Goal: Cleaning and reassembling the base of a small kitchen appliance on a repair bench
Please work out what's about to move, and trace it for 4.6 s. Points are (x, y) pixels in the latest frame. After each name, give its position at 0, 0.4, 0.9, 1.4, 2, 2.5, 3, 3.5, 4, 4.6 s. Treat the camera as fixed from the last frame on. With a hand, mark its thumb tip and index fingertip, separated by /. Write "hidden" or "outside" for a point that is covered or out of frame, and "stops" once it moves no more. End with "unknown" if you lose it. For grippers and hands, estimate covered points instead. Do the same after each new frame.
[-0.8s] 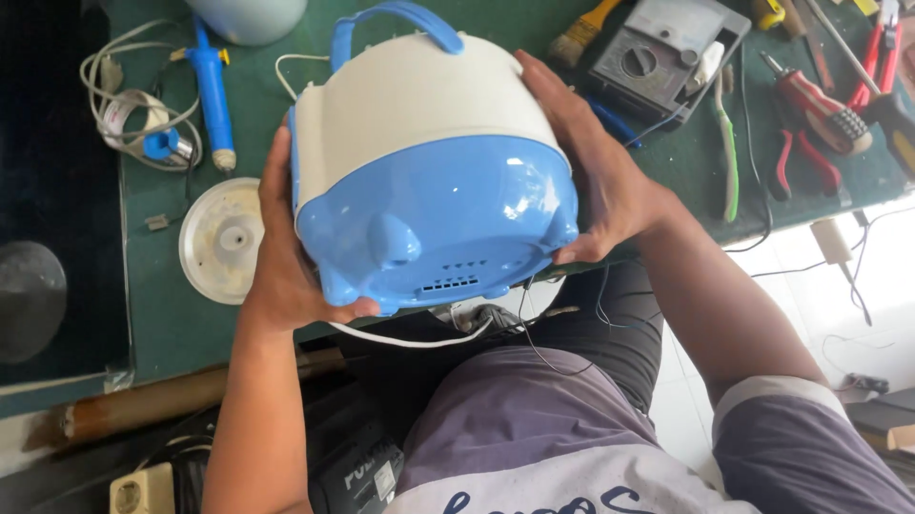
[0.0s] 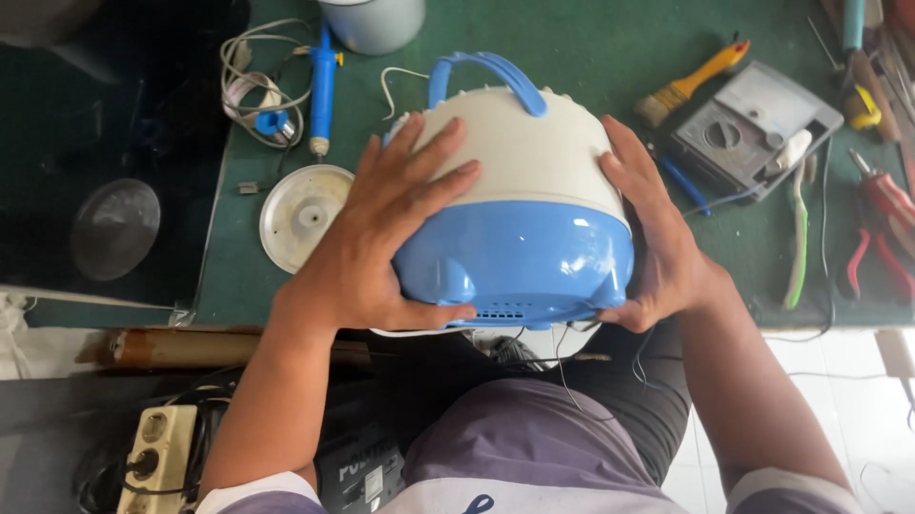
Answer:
blue and white rice cooker: (510, 207) (498, 202) (469, 207) (462, 207) (488, 205) (494, 217) (499, 195) (508, 197) (512, 133) (497, 121)
left hand: (475, 316)/(474, 174) (479, 311)/(462, 173) (431, 326)/(402, 169) (444, 337)/(400, 182) (424, 313)/(390, 201) (416, 318)/(375, 219) (411, 305)/(373, 205) (429, 300)/(393, 197) (426, 157)/(398, 79) (425, 145)/(389, 70)
right hand: (606, 320)/(605, 162) (595, 327)/(599, 157) (581, 323)/(579, 126) (576, 327)/(564, 148) (581, 342)/(610, 163) (560, 345)/(603, 174) (561, 333)/(598, 158) (587, 328)/(622, 154) (617, 197)/(610, 60) (601, 180)/(590, 69)

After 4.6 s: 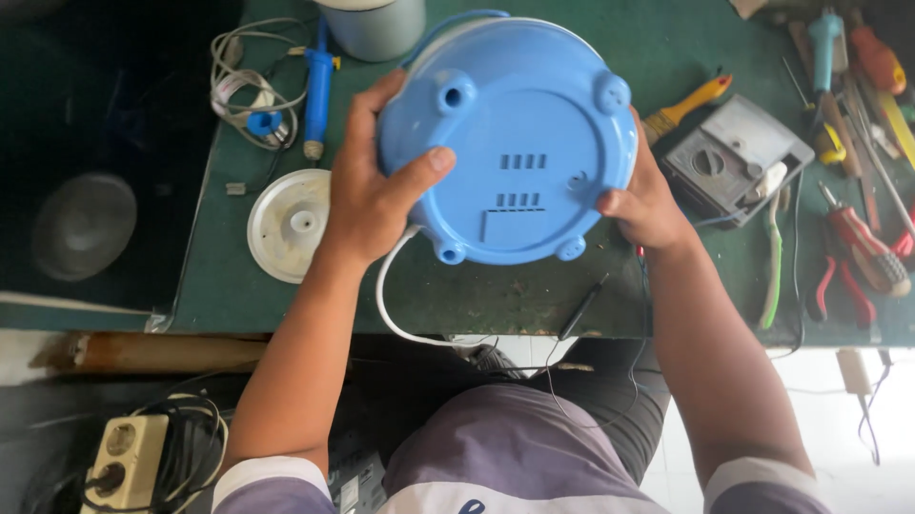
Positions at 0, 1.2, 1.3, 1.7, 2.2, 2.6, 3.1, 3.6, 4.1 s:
blue and white rice cooker: (508, 137) (516, 130) (514, 124) (486, 107) (488, 111) (485, 114) (510, 108) (541, 123) (578, 128)
left hand: (440, 158)/(402, 80) (481, 204)/(400, 85) (476, 185)/(402, 78) (418, 101)/(409, 47) (405, 82)/(411, 57) (396, 75)/(402, 53) (415, 84)/(407, 89) (413, 102)/(442, 97) (449, 136)/(451, 117)
right hand: (605, 201)/(596, 92) (621, 176)/(573, 119) (616, 169)/(567, 110) (574, 112)/(520, 64) (582, 66)/(515, 64) (586, 57)/(534, 85) (644, 53)/(578, 62) (682, 131)/(633, 98) (732, 128)/(645, 115)

